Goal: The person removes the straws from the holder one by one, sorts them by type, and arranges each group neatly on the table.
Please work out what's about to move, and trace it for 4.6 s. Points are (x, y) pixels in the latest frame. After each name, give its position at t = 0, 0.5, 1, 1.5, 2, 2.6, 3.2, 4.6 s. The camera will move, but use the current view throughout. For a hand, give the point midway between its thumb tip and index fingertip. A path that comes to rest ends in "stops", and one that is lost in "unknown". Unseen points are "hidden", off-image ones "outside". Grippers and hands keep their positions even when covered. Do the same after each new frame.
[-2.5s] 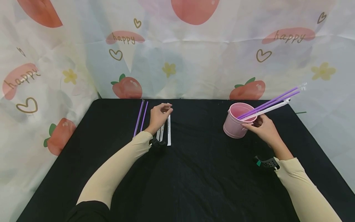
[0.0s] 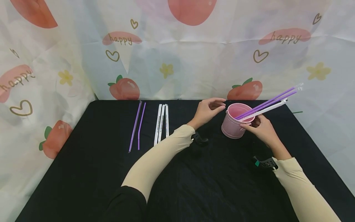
purple wrapped straw: (265, 103) (265, 103) (265, 103) (265, 103) (266, 103) (265, 104) (260, 96) (246, 81)
left hand: (231, 104) (245, 105) (256, 109) (257, 109) (256, 111) (255, 111) (254, 106) (250, 88)

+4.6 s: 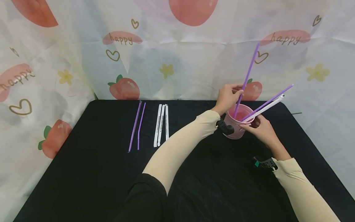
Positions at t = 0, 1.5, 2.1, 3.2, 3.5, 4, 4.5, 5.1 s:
purple wrapped straw: (246, 82) (222, 100) (201, 114) (155, 121) (144, 123) (133, 121) (130, 122) (129, 123)
left hand: (250, 89) (229, 104) (208, 116) (162, 120) (151, 120) (140, 121) (137, 123) (135, 126)

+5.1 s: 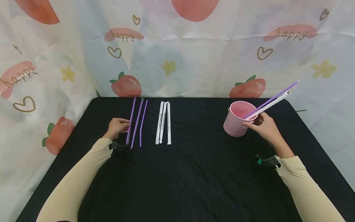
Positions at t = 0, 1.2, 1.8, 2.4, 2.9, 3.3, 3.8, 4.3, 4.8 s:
left hand: (137, 123) (137, 123) (137, 117) (148, 113) (171, 108) (188, 104) (210, 100) (234, 101) (253, 108)

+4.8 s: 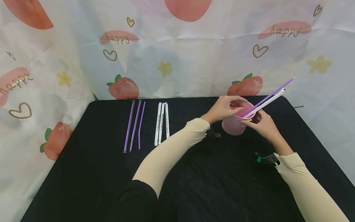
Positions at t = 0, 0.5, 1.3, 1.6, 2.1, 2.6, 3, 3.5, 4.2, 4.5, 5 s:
white paper-wrapped straw: (262, 106) (262, 106) (259, 112) (257, 111) (250, 101) (243, 90) (233, 80) (221, 77) (195, 92) (185, 99) (176, 111)
left hand: (250, 106) (259, 112) (258, 116) (258, 115) (254, 106) (248, 96) (241, 82) (229, 76) (204, 88) (195, 94) (185, 104)

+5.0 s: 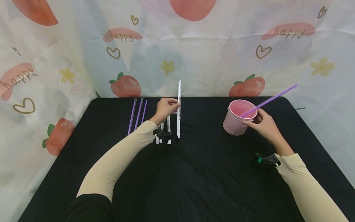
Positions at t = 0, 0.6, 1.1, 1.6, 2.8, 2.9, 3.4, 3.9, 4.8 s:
white paper-wrapped straw: (179, 109) (176, 118) (174, 121) stops
left hand: (187, 103) (183, 113) (180, 116) (180, 116) (181, 110) (183, 109) (194, 104) (210, 99) (248, 100)

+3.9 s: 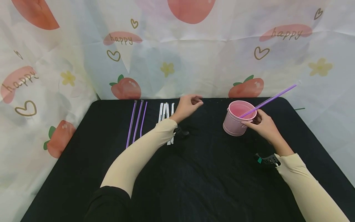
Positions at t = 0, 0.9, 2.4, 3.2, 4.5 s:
purple wrapped straw: (267, 102) (267, 102) (268, 110) (259, 99) (216, 78)
left hand: (209, 100) (247, 100) (261, 115) (259, 108) (225, 83)

